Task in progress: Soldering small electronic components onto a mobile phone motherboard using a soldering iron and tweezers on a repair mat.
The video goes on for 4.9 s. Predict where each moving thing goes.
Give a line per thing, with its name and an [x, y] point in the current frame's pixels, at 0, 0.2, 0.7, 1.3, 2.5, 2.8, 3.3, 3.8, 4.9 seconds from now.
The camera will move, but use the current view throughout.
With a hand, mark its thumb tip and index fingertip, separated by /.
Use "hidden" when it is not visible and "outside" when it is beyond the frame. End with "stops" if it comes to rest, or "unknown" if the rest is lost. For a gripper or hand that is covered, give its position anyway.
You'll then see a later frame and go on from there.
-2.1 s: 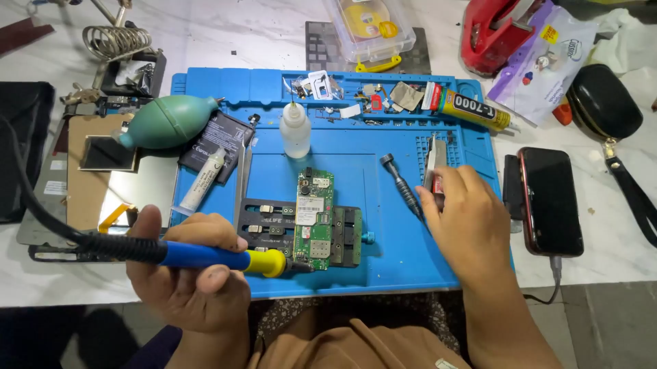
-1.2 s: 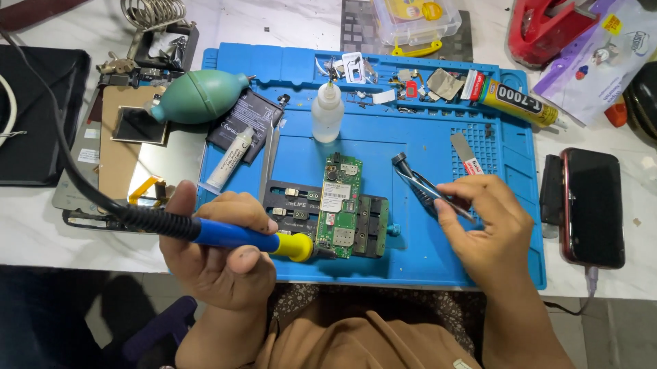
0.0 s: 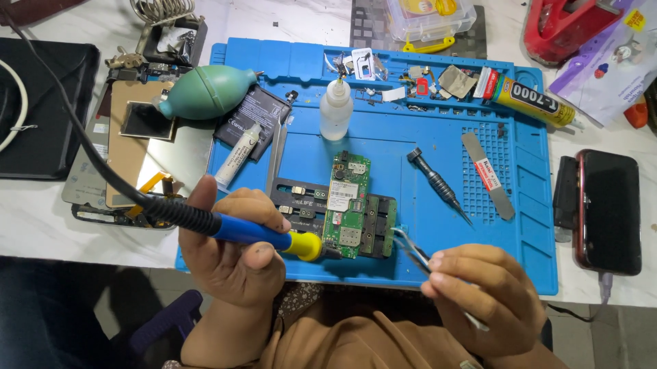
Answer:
blue and yellow soldering iron: [249, 233] [249, 233] [244, 237] [247, 236] [229, 248] [218, 262] [213, 253] [248, 239] [235, 249]
curved metal tweezers: [433, 271] [401, 284] [393, 284] [387, 284] [398, 289] [408, 290] [410, 285] [400, 292] [397, 292]
left hand: [261, 251]/[204, 187] [260, 252]/[202, 188] [253, 259]/[195, 193] [258, 255]/[198, 192] [240, 259]/[184, 206] [234, 273]/[184, 232] [233, 266]/[196, 222] [257, 250]/[213, 193] [236, 273]/[181, 208]
right hand: [427, 283]/[435, 276] [396, 294]/[402, 288] [386, 289]/[389, 284] [378, 290]/[382, 286] [399, 301]/[402, 295] [406, 306]/[410, 301] [408, 306]/[413, 297] [397, 309]/[403, 303] [389, 310]/[398, 303]

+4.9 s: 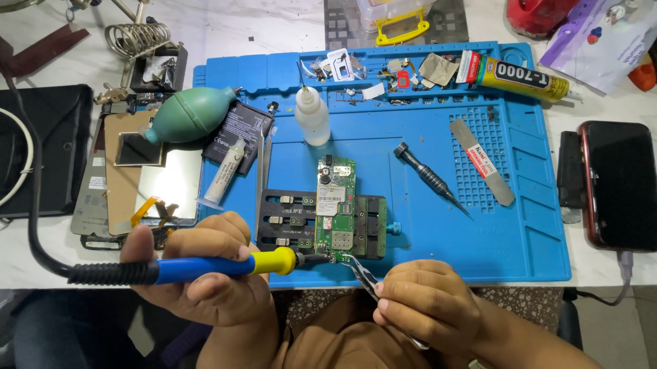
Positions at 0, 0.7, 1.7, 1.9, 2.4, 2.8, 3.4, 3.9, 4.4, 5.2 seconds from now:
blue and yellow soldering iron: [200, 268] [212, 263] [216, 246] [217, 244] [215, 246] [216, 247] [217, 250] [215, 254] [215, 257] [212, 262]
left hand: [201, 291]/[145, 234] [203, 288]/[150, 224] [213, 265]/[132, 200] [214, 258]/[133, 201] [208, 261]/[134, 200] [211, 261]/[142, 198] [201, 266]/[148, 192] [200, 268]/[143, 200] [204, 270]/[144, 202] [197, 276]/[130, 211]

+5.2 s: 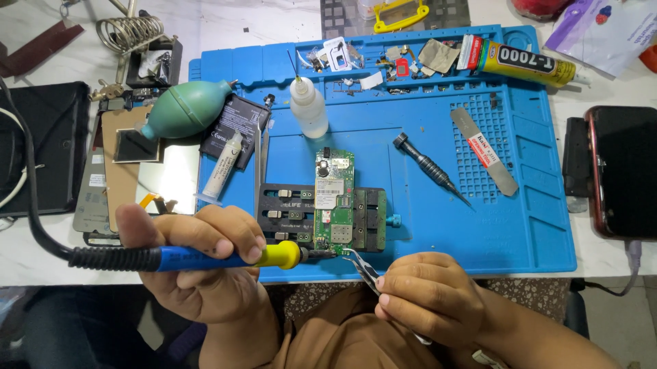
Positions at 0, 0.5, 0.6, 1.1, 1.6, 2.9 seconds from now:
left hand: [188, 272]/[118, 207] [191, 271]/[123, 208] [191, 271]/[125, 205] [195, 270]/[125, 212] [151, 263]/[195, 231] [195, 274]/[143, 215]

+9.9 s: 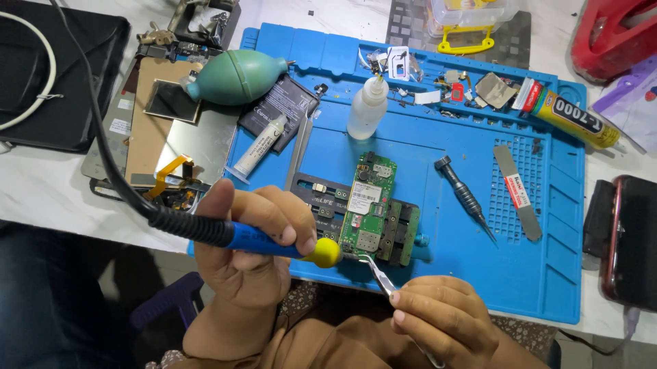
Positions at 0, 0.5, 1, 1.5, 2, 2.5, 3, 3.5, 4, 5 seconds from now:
blue and yellow soldering iron: [257, 240] [262, 241] [263, 242] [260, 243] [256, 246] [255, 244] [258, 243] [260, 243] [256, 246] [210, 249]
curved metal tweezers: [395, 298] [401, 296] [404, 295] [403, 294] [388, 315] [399, 314] [415, 312] [426, 312] [426, 312] hidden
left hand: [247, 258]/[224, 185] [251, 257]/[231, 190] [255, 257]/[226, 188] [252, 257]/[223, 188] [247, 258]/[226, 188] [244, 256]/[222, 188] [244, 256]/[218, 185] [249, 257]/[219, 187] [244, 262]/[213, 193] [201, 255]/[136, 206]
right hand: [391, 318]/[395, 312] [392, 313]/[397, 311] [393, 315]/[400, 311] [389, 317]/[395, 311] [389, 326]/[391, 315] [391, 322]/[395, 314] [389, 317]/[398, 315] [392, 318]/[400, 314] [396, 321]/[403, 317] [464, 245]/[445, 245]

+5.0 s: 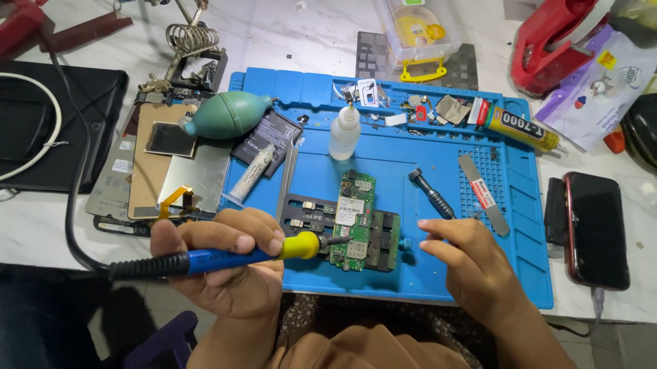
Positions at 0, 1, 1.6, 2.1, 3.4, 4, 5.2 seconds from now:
blue and yellow soldering iron: [221, 259] [213, 264] [222, 261] [239, 259] [232, 235] [240, 233] [236, 217]
curved metal tweezers: hidden [526, 314] [526, 314] [526, 314] [449, 271] [448, 265] [450, 263]
black PCB holder with green phone motherboard: [345, 230] [376, 247] [382, 225] [370, 225] [362, 219] stops
left hand: [213, 265]/[158, 226] [203, 270]/[152, 228] [209, 275]/[168, 219] [223, 274]/[185, 216] [219, 249]/[184, 193] [228, 246]/[201, 192] [235, 219]/[180, 170]
right hand: [440, 244]/[424, 244] [410, 299]/[441, 262] [376, 289]/[420, 245] [379, 286]/[412, 252] [446, 275]/[435, 260] [444, 268]/[437, 254] [440, 270]/[434, 257]

